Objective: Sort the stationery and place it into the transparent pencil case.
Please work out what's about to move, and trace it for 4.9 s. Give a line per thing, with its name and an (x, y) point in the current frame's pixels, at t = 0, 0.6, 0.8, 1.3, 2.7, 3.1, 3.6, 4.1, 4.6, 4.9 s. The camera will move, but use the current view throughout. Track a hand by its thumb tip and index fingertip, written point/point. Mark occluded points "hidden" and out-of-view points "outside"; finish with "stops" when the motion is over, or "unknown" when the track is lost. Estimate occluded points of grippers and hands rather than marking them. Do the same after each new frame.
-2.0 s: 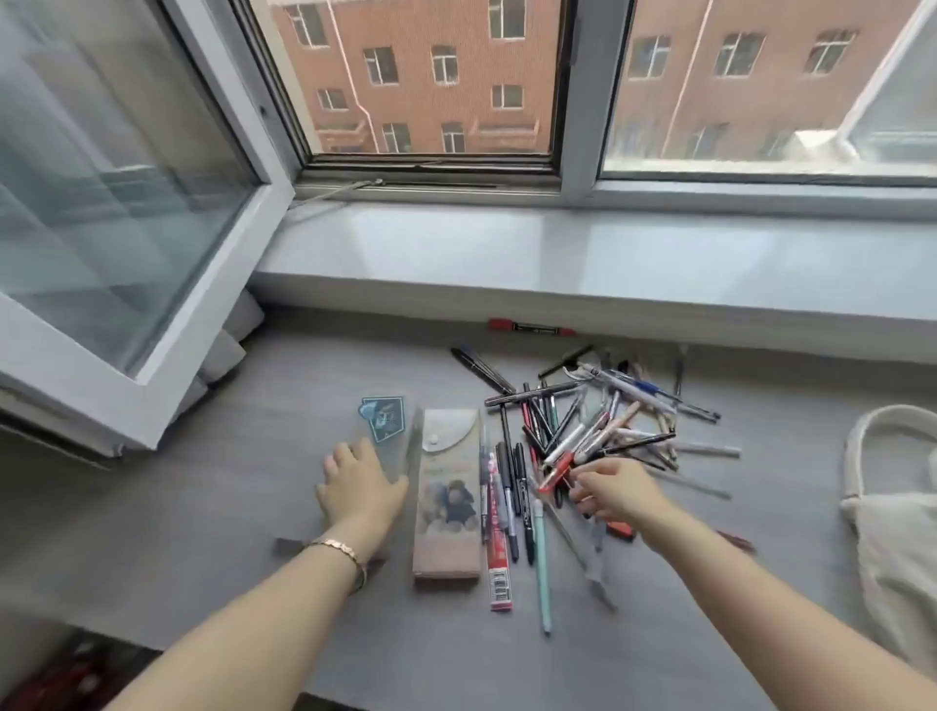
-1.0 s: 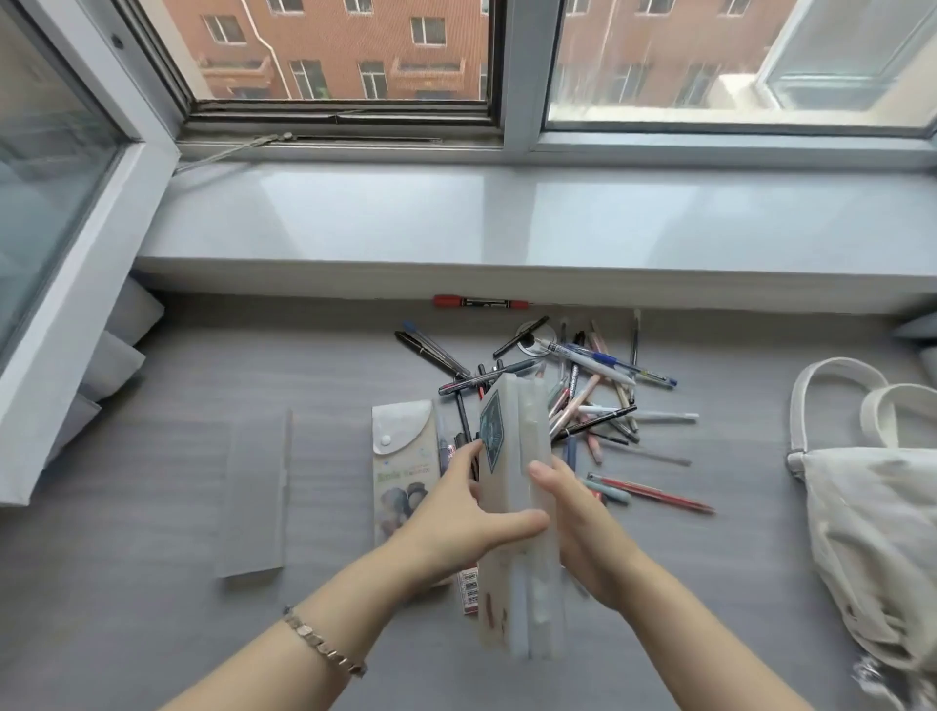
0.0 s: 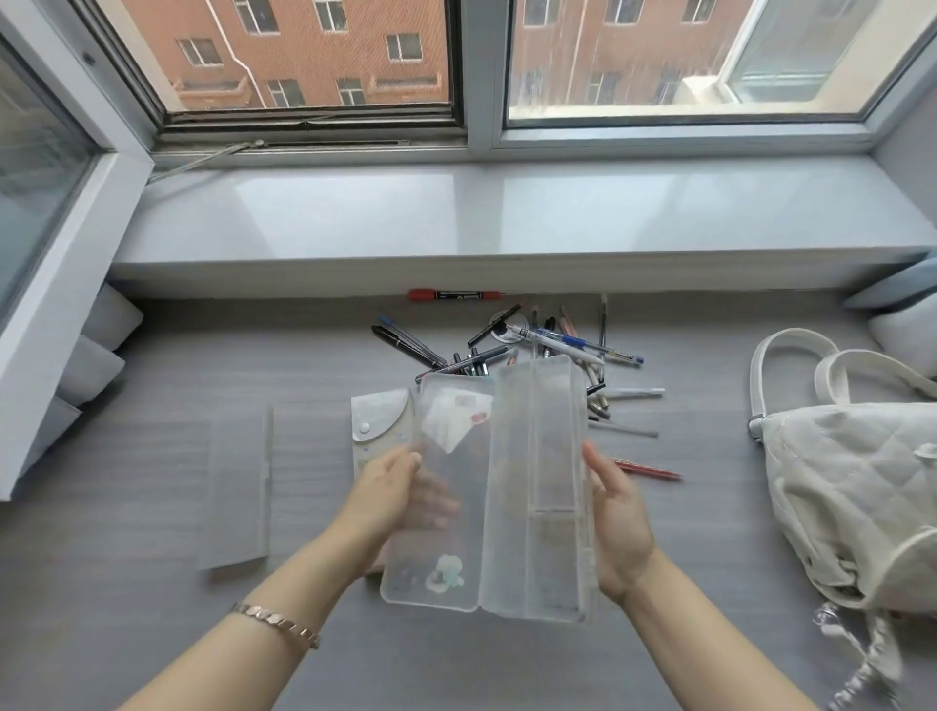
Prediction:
transparent pencil case with stickers: (495, 491) (459, 497) (486, 532) (501, 459) (464, 509) (463, 503) (416, 461) (415, 463) (415, 451) (422, 442)
orange and black eraser: hidden hidden hidden hidden (469, 460) (410, 477) (372, 440) (368, 439) (364, 428) (372, 417)
pink and teal pencil caps: (579, 464) (579, 464) (579, 464) (579, 464) (579, 464) (579, 464) (572, 463) (566, 461) (554, 404) (576, 383)
left hand: (414, 452)/(439, 461) (409, 422)/(377, 367) (493, 415)/(477, 357) (390, 393)/(399, 445) (411, 413)/(419, 426) (405, 425)/(440, 447) (350, 396)/(365, 398) (348, 391)/(368, 394) (343, 378)/(366, 389) (350, 370)/(377, 384)
right hand: (561, 436)/(511, 442) (527, 439)/(505, 438) (504, 442)/(475, 428) (577, 359)/(553, 391) (481, 473)/(464, 449) (427, 495)/(404, 476) (560, 462)/(557, 437) (579, 465)/(564, 450) (572, 417)/(567, 404) (570, 389)/(572, 406)

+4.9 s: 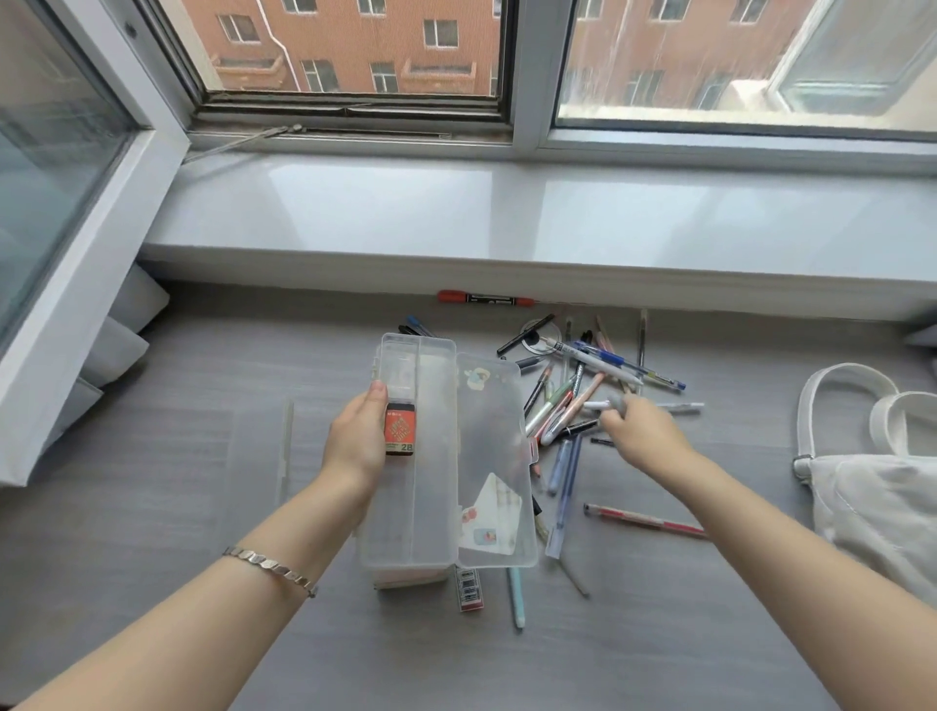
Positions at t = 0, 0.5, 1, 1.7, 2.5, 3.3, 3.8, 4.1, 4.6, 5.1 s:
transparent pencil case with stickers: (449, 457) (504, 410) (508, 423) (505, 497) (554, 555) (561, 593) (557, 596) (557, 601) (546, 595) (369, 432)
orange and black eraser: (400, 430) (463, 382) (462, 394) (452, 463) (513, 514) (525, 534) (532, 541) (537, 548) (522, 545) (309, 417)
pink and teal pencil caps: (615, 406) (612, 321) (633, 338) (628, 492) (531, 438) (531, 467) (548, 460) (550, 472) (542, 478) (291, 371)
left hand: (379, 377)/(406, 393) (440, 334)/(468, 349) (443, 345)/(467, 363) (430, 412)/(455, 416) (491, 453)/(483, 458) (515, 469)/(525, 484) (531, 472)/(533, 486) (534, 476)/(543, 480) (518, 473)/(536, 491) (269, 383)/(283, 407)
right hand: (606, 410)/(606, 429) (602, 334)/(610, 331) (628, 348)/(635, 357) (621, 497)/(640, 498) (520, 416)/(530, 446) (534, 434)/(525, 431) (553, 436)/(566, 419) (537, 450)/(554, 408) (530, 467)/(546, 413) (503, 444)/(504, 437)

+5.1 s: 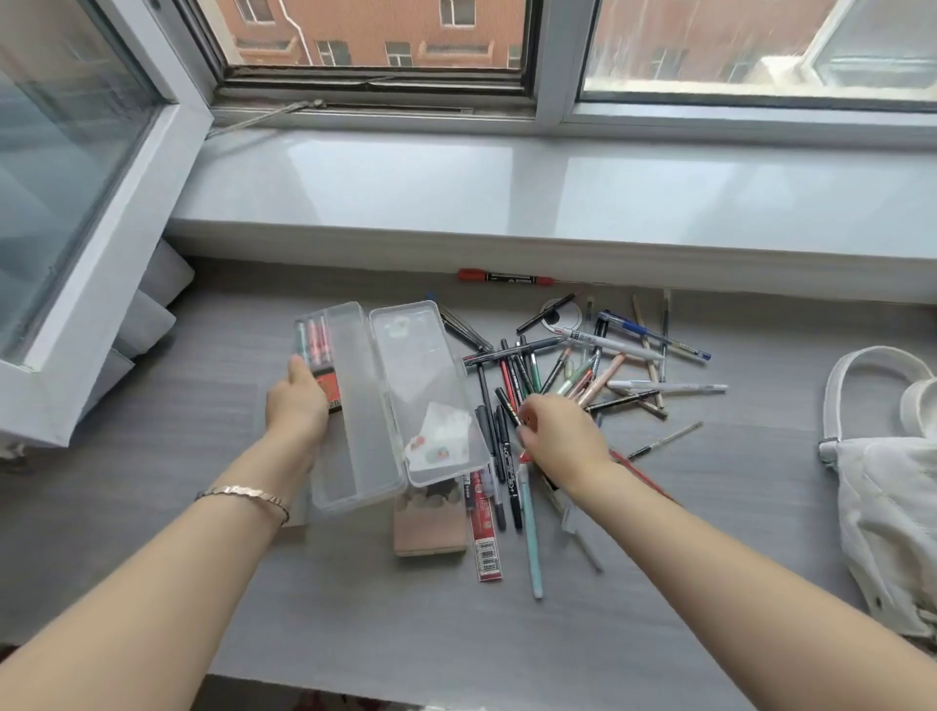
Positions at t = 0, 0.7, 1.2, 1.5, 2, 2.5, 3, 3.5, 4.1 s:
transparent pencil case with stickers: (388, 406) (372, 438) (417, 435) (414, 437) (415, 451) (389, 450) (396, 441) (451, 437) (447, 429)
orange and black eraser: (329, 390) (325, 412) (373, 424) (373, 432) (373, 428) (348, 424) (339, 425) (406, 426) (412, 396)
pink and teal pencil caps: (313, 343) (324, 360) (344, 374) (338, 382) (363, 373) (344, 367) (321, 371) (385, 371) (420, 343)
lavender pencil cap: hidden hidden (402, 465) (399, 484) (382, 504) (345, 502) (363, 499) (434, 501) (400, 469)
long black pencil: hidden hidden hidden hidden hidden hidden (515, 424) (451, 421) (450, 424)
left hand: (292, 355)/(304, 380) (297, 368)/(323, 402) (327, 378)/(350, 403) (322, 396)/(331, 412) (335, 384)/(353, 392) (315, 372)/(343, 394) (295, 382)/(328, 397) (362, 385)/(382, 391) (390, 346)/(415, 371)
right hand: (520, 420)/(521, 414) (482, 458)/(498, 462) (394, 467)/(393, 430) (392, 534)/(418, 502) (548, 487)/(546, 484) (505, 447)/(511, 447) (517, 451)/(533, 463) (449, 459)/(444, 406) (541, 303)/(545, 302)

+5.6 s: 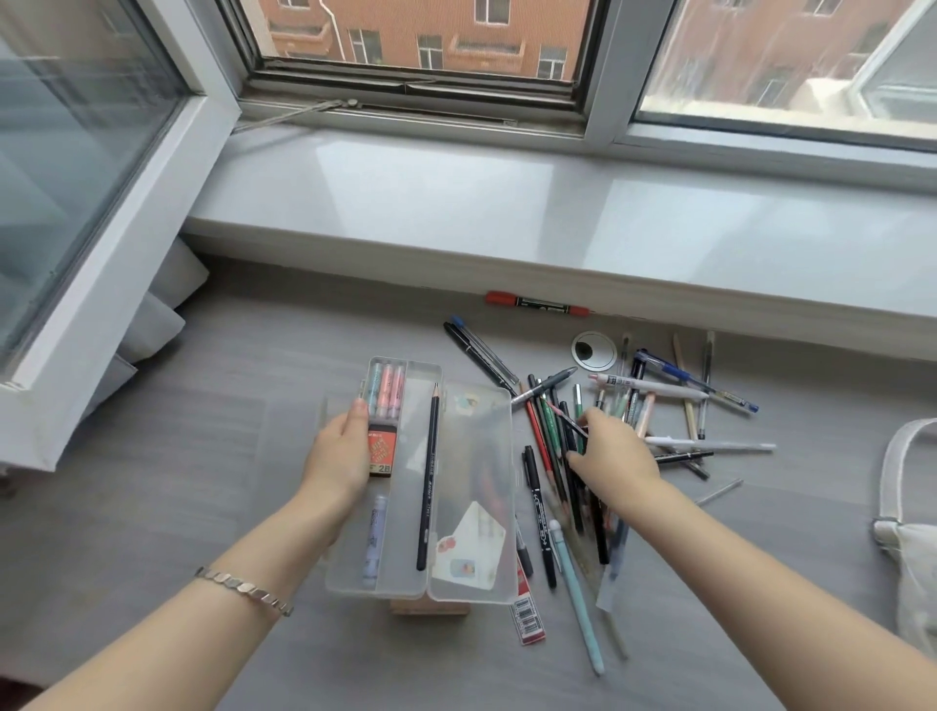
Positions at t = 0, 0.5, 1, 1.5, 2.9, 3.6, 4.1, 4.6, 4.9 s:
transparent pencil case with stickers: (427, 487) (418, 492) (450, 501) (476, 536) (458, 512) (444, 499) (477, 512) (489, 505) (488, 507)
orange and black eraser: (381, 450) (371, 454) (398, 463) (426, 491) (408, 478) (393, 466) (425, 473) (442, 471) (436, 476)
pink and teal pencil caps: (385, 391) (376, 394) (401, 402) (433, 426) (404, 410) (392, 402) (426, 409) (437, 403) (429, 407)
lavender pencil cap: (375, 540) (364, 547) (393, 554) (418, 593) (414, 575) (395, 560) (426, 570) (450, 571) (446, 574)
long black pencil: (429, 479) (419, 485) (448, 492) (479, 532) (456, 517) (434, 504) (466, 515) (489, 505) (480, 504)
pair of dark pencils: (574, 425) (542, 409) (607, 405) (492, 567) (452, 535) (433, 523) (465, 534) (493, 537) (482, 536)
red pencil and green pencil: hidden hidden hidden hidden (551, 434) (540, 424) (551, 429) (480, 534) (481, 517)
left hand: (354, 395)/(381, 410) (343, 398)/(372, 414) (373, 406)/(402, 430) (398, 426)/(432, 441) (378, 420)/(404, 429) (362, 409)/(390, 425) (397, 416)/(426, 434) (408, 411)/(439, 428) (400, 413)/(435, 439)
right hand: (572, 445)/(580, 428) (539, 438)/(559, 442) (583, 417)/(583, 422) (493, 534)/(470, 543) (472, 470)/(469, 446) (546, 446)/(552, 436) (537, 432)/(531, 422) (502, 538)/(465, 516) (478, 589)/(469, 563)

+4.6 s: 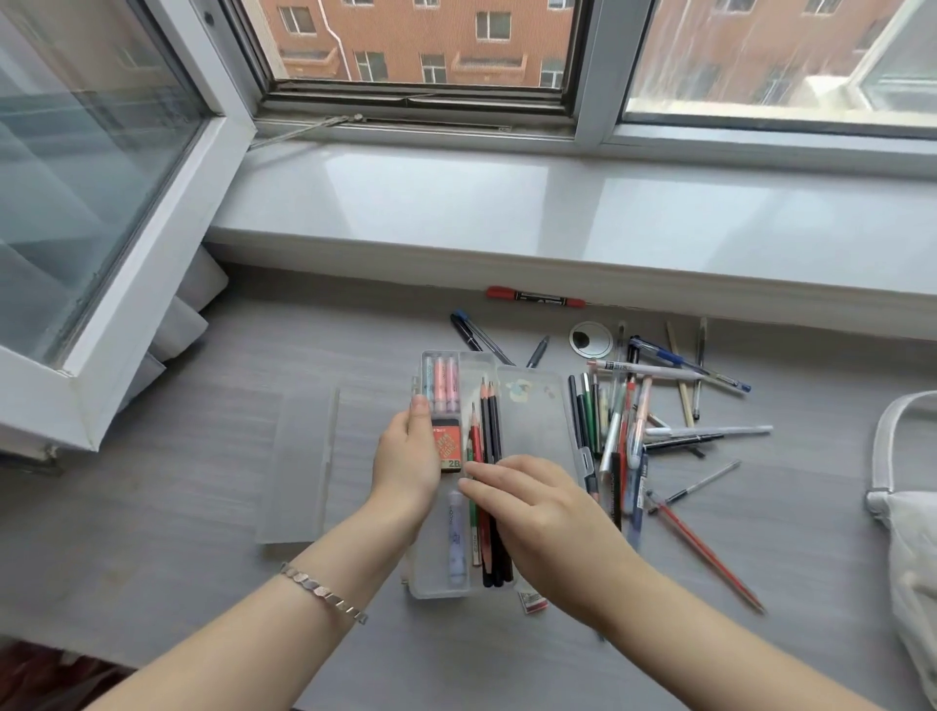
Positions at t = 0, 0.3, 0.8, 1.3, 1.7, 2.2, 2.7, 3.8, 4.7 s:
transparent pencil case with stickers: (490, 476) (489, 477) (482, 480) (480, 482) (468, 482) (467, 493) (514, 548) (511, 527) (484, 512)
orange and black eraser: (447, 446) (441, 450) (435, 449) (428, 449) (414, 451) (413, 463) (472, 494) (456, 487) (428, 480)
pink and teal pencil caps: (441, 384) (433, 386) (431, 389) (427, 389) (412, 390) (411, 401) (486, 425) (458, 419) (422, 421)
lavender pencil cap: (455, 537) (452, 538) (439, 538) (430, 536) (417, 538) (418, 552) (454, 595) (454, 586) (440, 572)
long black pencil: (490, 476) (482, 474) (473, 488) (467, 486) (455, 487) (454, 498) hidden hidden hidden
pair of dark pencils: (495, 506) (484, 504) (467, 512) (462, 510) (446, 512) (447, 524) (488, 592) (493, 592) (471, 577)
red pencil and green pencil: (479, 491) (480, 478) (469, 500) (464, 499) (450, 500) (449, 513) (498, 574) (506, 574) (468, 525)
green pencil and long charcoal pencil: (583, 425) (583, 425) (584, 438) (572, 440) (598, 402) (573, 407) (499, 509) (481, 517) (462, 517)
left hand: (414, 390)/(443, 408) (406, 392)/(439, 416) (405, 394)/(433, 414) (401, 394)/(428, 411) (387, 396)/(415, 411) (384, 407)/(411, 421) (450, 428)/(480, 435) (427, 423)/(464, 446) (398, 426)/(430, 440)
right hand: (500, 497)/(466, 481) (478, 543)/(472, 526) (583, 415)/(590, 432) (574, 427)/(584, 442) (597, 420)/(599, 439) (570, 425)/(585, 445) (530, 473)/(495, 472) (506, 518)/(481, 529) (460, 529)/(451, 485)

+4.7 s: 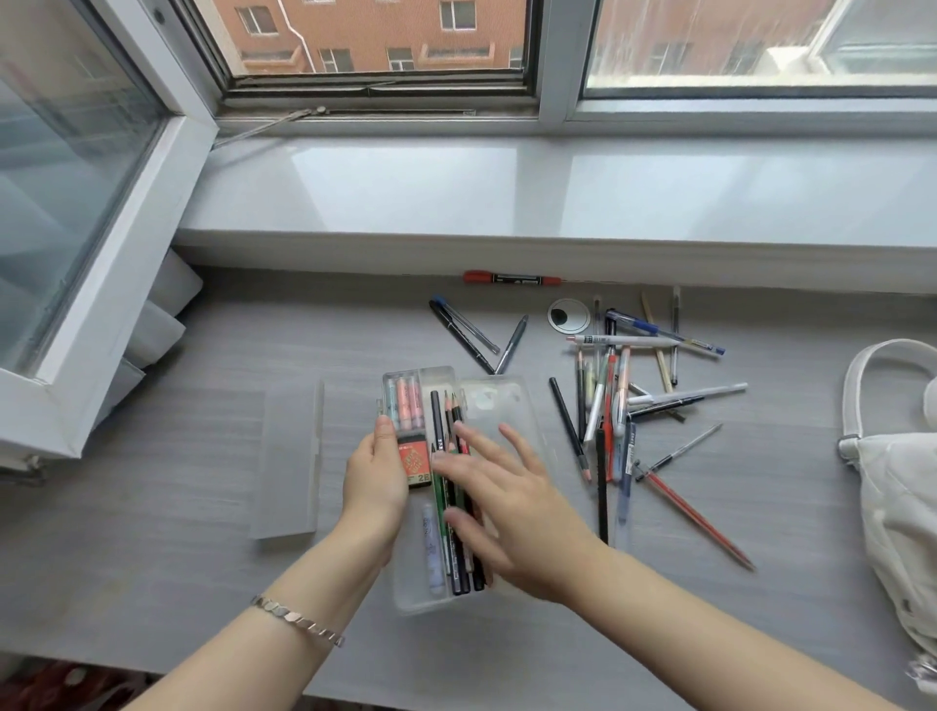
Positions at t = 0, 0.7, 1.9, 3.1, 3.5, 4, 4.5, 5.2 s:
transparent pencil case with stickers: (471, 487) (469, 487) (483, 492) (480, 465) (470, 453) (467, 449) (485, 437) (503, 450)
orange and black eraser: (414, 460) (413, 462) (431, 464) (423, 438) (412, 432) (411, 427) (441, 428) (435, 435)
pink and teal pencil caps: (404, 403) (406, 401) (421, 402) (414, 379) (404, 372) (393, 371) (398, 382) (410, 373)
lavender pencil cap: (432, 547) (424, 551) (447, 555) (437, 525) (428, 513) (439, 505) (442, 518) (447, 537)
pair of dark pencils: (463, 550) (451, 530) hidden (467, 503) (454, 493) (465, 483) (478, 489) (499, 499)
red pencil and green pencil: (455, 498) (455, 505) hidden (470, 475) (462, 466) (466, 454) (484, 415) (503, 462)
green pencil and long charcoal pencil: (447, 488) (447, 491) (459, 469) (457, 465) (448, 456) (452, 447) (468, 420) (485, 455)
short black pencil: (570, 428) (544, 361) (472, 492) (451, 474) (441, 465) (449, 458) (471, 435) (482, 466)
pale blue and yellow pencil caps: hidden hidden hidden (583, 344) (550, 354) (531, 329) (488, 458) (468, 525)
left hand: (380, 409)/(414, 422) (381, 411)/(410, 422) (398, 412)/(428, 423) (392, 387)/(411, 396) (382, 381)/(407, 388) (378, 385)/(403, 398) (400, 393)/(418, 410) (391, 381)/(419, 399)
right hand: (446, 501)/(436, 461) (533, 374)/(523, 370) (445, 517)/(446, 467) (588, 356)/(594, 362) (550, 353)/(563, 364) (518, 340)/(531, 360) (474, 450)/(487, 430) (612, 399)/(597, 408)

